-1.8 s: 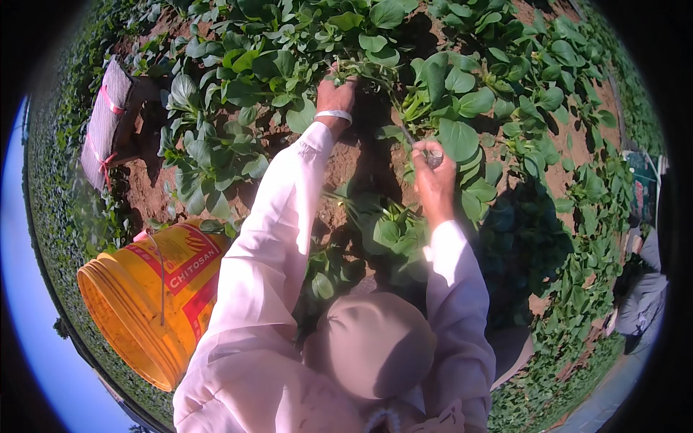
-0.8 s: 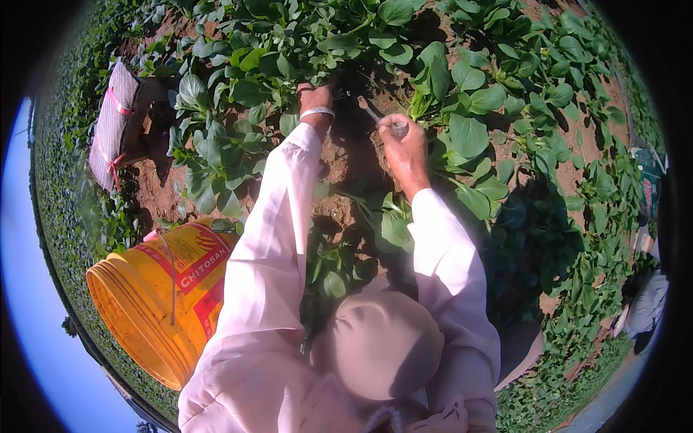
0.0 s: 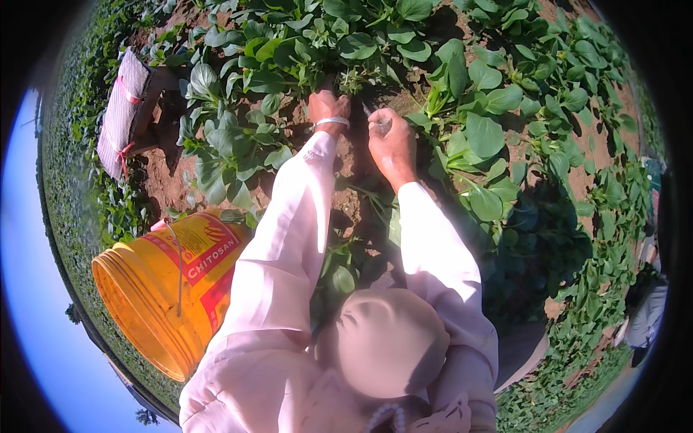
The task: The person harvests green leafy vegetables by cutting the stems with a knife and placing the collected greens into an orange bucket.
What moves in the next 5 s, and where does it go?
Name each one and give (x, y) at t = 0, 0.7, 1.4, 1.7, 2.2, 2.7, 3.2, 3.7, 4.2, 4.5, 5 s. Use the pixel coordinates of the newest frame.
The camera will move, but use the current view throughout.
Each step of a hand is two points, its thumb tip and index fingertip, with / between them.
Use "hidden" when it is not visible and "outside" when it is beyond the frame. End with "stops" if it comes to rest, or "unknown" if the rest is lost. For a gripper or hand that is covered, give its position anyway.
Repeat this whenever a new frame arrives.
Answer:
metal weeding knife: (370, 115) (359, 135) (354, 137) (368, 130) (372, 101) (413, 187) (407, 171) (414, 176) (467, 236) (490, 289) hidden
bunch of small-leaved green weeds: (341, 71) (301, 64) (324, 46) (312, 42) (341, 44) (377, 106) (61, 304) hidden hidden hidden hidden
left hand: (345, 96)/(332, 81) (301, 91)/(297, 83) (321, 69)/(318, 67) (311, 67)/(311, 64) (339, 65)/(339, 63) (356, 118)/(356, 102) (91, 300)/(84, 298) (248, 352)/(236, 321) (476, 410)/(502, 382) (472, 421)/(480, 400) outside/(420, 419)
right hand: (372, 128)/(374, 125) (356, 144)/(360, 133) (351, 145)/(353, 136) (369, 152)/(372, 141) (376, 109)/(376, 108) (419, 198)/(419, 195) (411, 183)/(410, 181) (420, 188)/(422, 185) (469, 252)/(470, 248) (490, 311)/(493, 306) unknown

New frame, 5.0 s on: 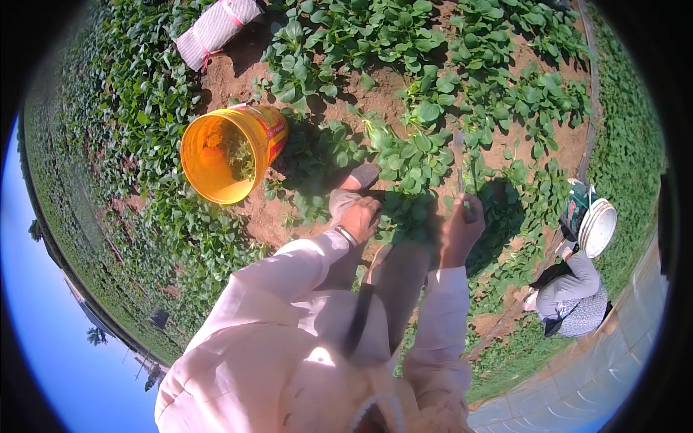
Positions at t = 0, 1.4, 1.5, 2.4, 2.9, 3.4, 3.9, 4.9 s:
metal weeding knife: (461, 181) (487, 104) (489, 109) (460, 90) (454, 81) (449, 71) (458, 73) (463, 80)
left hand: (378, 217)/(379, 205) (289, 72)/(295, 72) (292, 67)/(297, 69) (353, 27)/(354, 26) (423, 59)/(426, 58) (399, 47)/(406, 42) (450, 45)/(455, 44) (456, 41)/(457, 34)
right hand: (458, 199)/(461, 196) (490, 114)/(492, 112) (491, 121)/(493, 120) (464, 103)/(467, 102) (454, 94)/(455, 92) (448, 83)/(449, 82) (457, 77)/(458, 75) (461, 83)/(462, 82)

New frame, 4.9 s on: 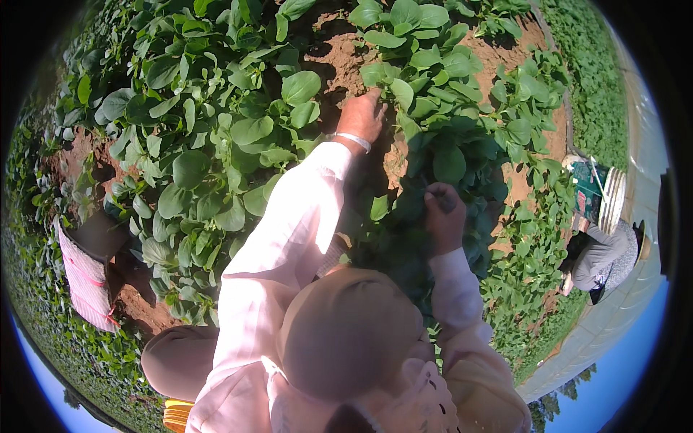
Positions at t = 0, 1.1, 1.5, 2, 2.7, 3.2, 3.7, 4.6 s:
metal weeding knife: (429, 186) (440, 203) (435, 203) (414, 198) (395, 175) (332, 163) (354, 150) (335, 188)
bunch of small-leaved green weeds: hidden (392, 118) (380, 122) (302, 100) (306, 167) (314, 193) (254, 172) (247, 156)
left hand: (384, 109)/(378, 94) (406, 126)/(397, 118) (395, 126)/(399, 124) (307, 90)/(318, 91) (304, 194)/(301, 187) (305, 199)/(302, 187) (253, 173)/(255, 181) (251, 156)/(248, 149)
right hand: (428, 195)/(429, 190) (444, 223)/(445, 219) (442, 225)/(443, 222) (426, 226)/(427, 221) (404, 200)/(406, 195) (348, 186)/(348, 181) (365, 167)/(366, 163) (350, 208)/(348, 199)

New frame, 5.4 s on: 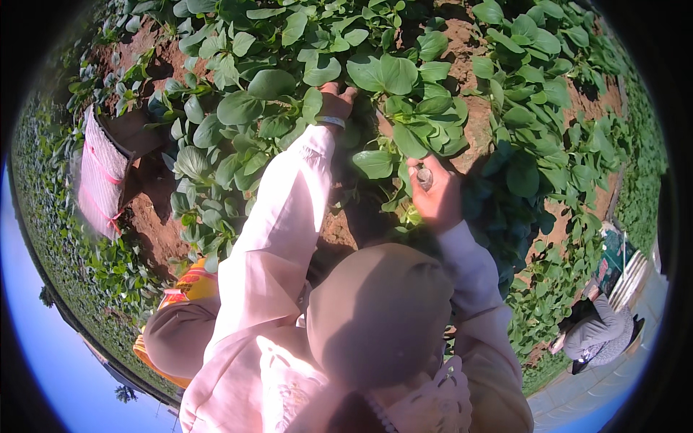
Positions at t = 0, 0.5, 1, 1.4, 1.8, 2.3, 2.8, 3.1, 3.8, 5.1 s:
metal weeding knife: (406, 152) (412, 160) (413, 158) (391, 138) (412, 163) (396, 153) (388, 156) (380, 136) (412, 163) (426, 202)
bunch of small-leaved green weeds: hidden hidden hidden hidden (319, 97) (353, 114) (328, 98) (331, 101) (337, 128) (360, 144)
left hand: (350, 86)/(336, 89) (347, 87)/(327, 85) (352, 85)/(340, 77) (351, 86)/(337, 76) (319, 90)/(314, 86) (357, 129)/(346, 118) (335, 121)/(320, 93) (325, 113)/(326, 102) (341, 135)/(335, 131) (352, 155)/(357, 141)
right hand: (405, 166)/(407, 154) (407, 168)/(409, 156) (406, 165)/(407, 158) (397, 161)/(397, 149) (425, 178)/(425, 171) (410, 177)/(411, 166) (397, 179)/(398, 170) (394, 154)/(392, 149) (424, 186)/(424, 177) (435, 219)/(433, 212)

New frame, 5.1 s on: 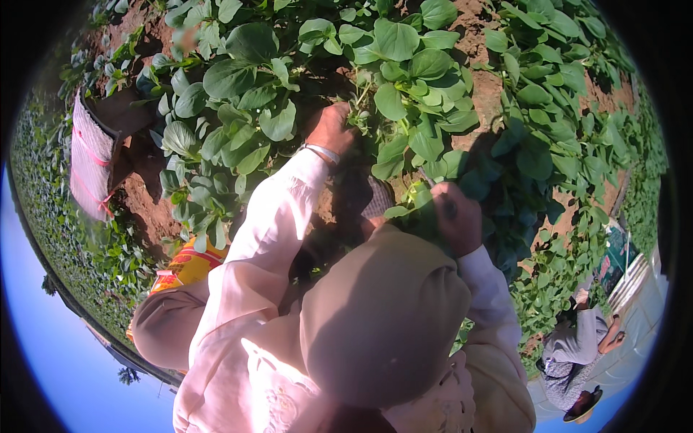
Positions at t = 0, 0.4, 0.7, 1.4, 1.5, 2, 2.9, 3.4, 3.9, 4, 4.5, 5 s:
metal weeding knife: (429, 181) (429, 186) (412, 181) (395, 149) (405, 160) (375, 136) (364, 162) (340, 134) (312, 119) (295, 118) (327, 127) (333, 158)
bunch of small-leaved green weeds: (360, 117) (381, 120) (315, 95) (332, 99) (323, 93) (323, 78) (267, 130) (267, 143) (276, 166) (277, 167) (293, 154) (296, 155)
left hand: (351, 129)/(357, 114) (371, 143)/(385, 117) (329, 101)/(326, 88) (322, 120)/(321, 103) (322, 110)/(320, 94) (303, 93)/(301, 83) (267, 126)/(267, 113) (275, 156)/(279, 138) (288, 163)/(284, 154) (287, 170)/(285, 157) (289, 148)/(285, 143) (292, 145)/(286, 140)
right hand: (438, 199)/(437, 191) (422, 191)/(423, 184) (430, 207)/(429, 201) (393, 162)/(393, 155) (402, 168)/(404, 162) (377, 136)/(375, 130) (385, 180)/(381, 174) (373, 156)/(357, 142) (341, 115)/(322, 115) (323, 112)/(305, 117) (356, 121)/(340, 121) (353, 156)/(332, 142)

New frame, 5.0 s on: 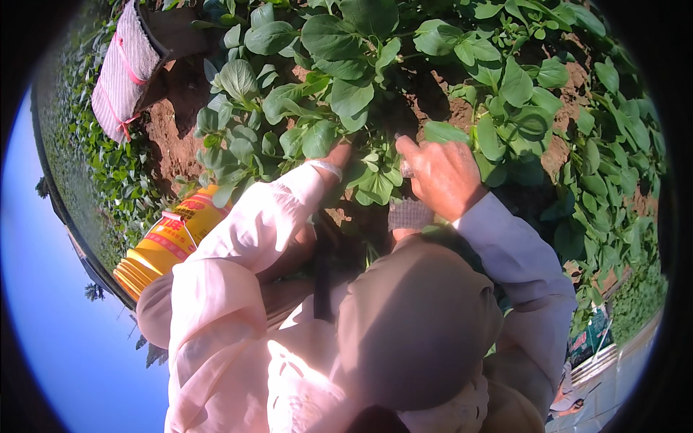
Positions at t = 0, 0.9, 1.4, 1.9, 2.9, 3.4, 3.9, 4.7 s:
metal weeding knife: (403, 162) (431, 142) (437, 147) (457, 158) (403, 161) (409, 153) (407, 164) (428, 160)
bunch of small-leaved green weeds: (357, 141) (311, 90) (333, 75) (255, 57) (301, 114) (340, 103) (359, 110) (353, 115)
left hand: (358, 129)/(351, 121) (336, 99)/(338, 92) (369, 72)/(366, 58) (225, 27)/(234, 7) (275, 113)/(285, 104) (333, 120)/(338, 109) (330, 139)/(334, 117) (320, 123)/(322, 116)
right hand: (423, 168)/(408, 147) (442, 178)/(440, 158) (443, 176)/(446, 161) (464, 183)/(465, 176) (424, 182)/(419, 172) (427, 180)/(422, 168) (420, 177)/(415, 163) (443, 183)/(443, 175)

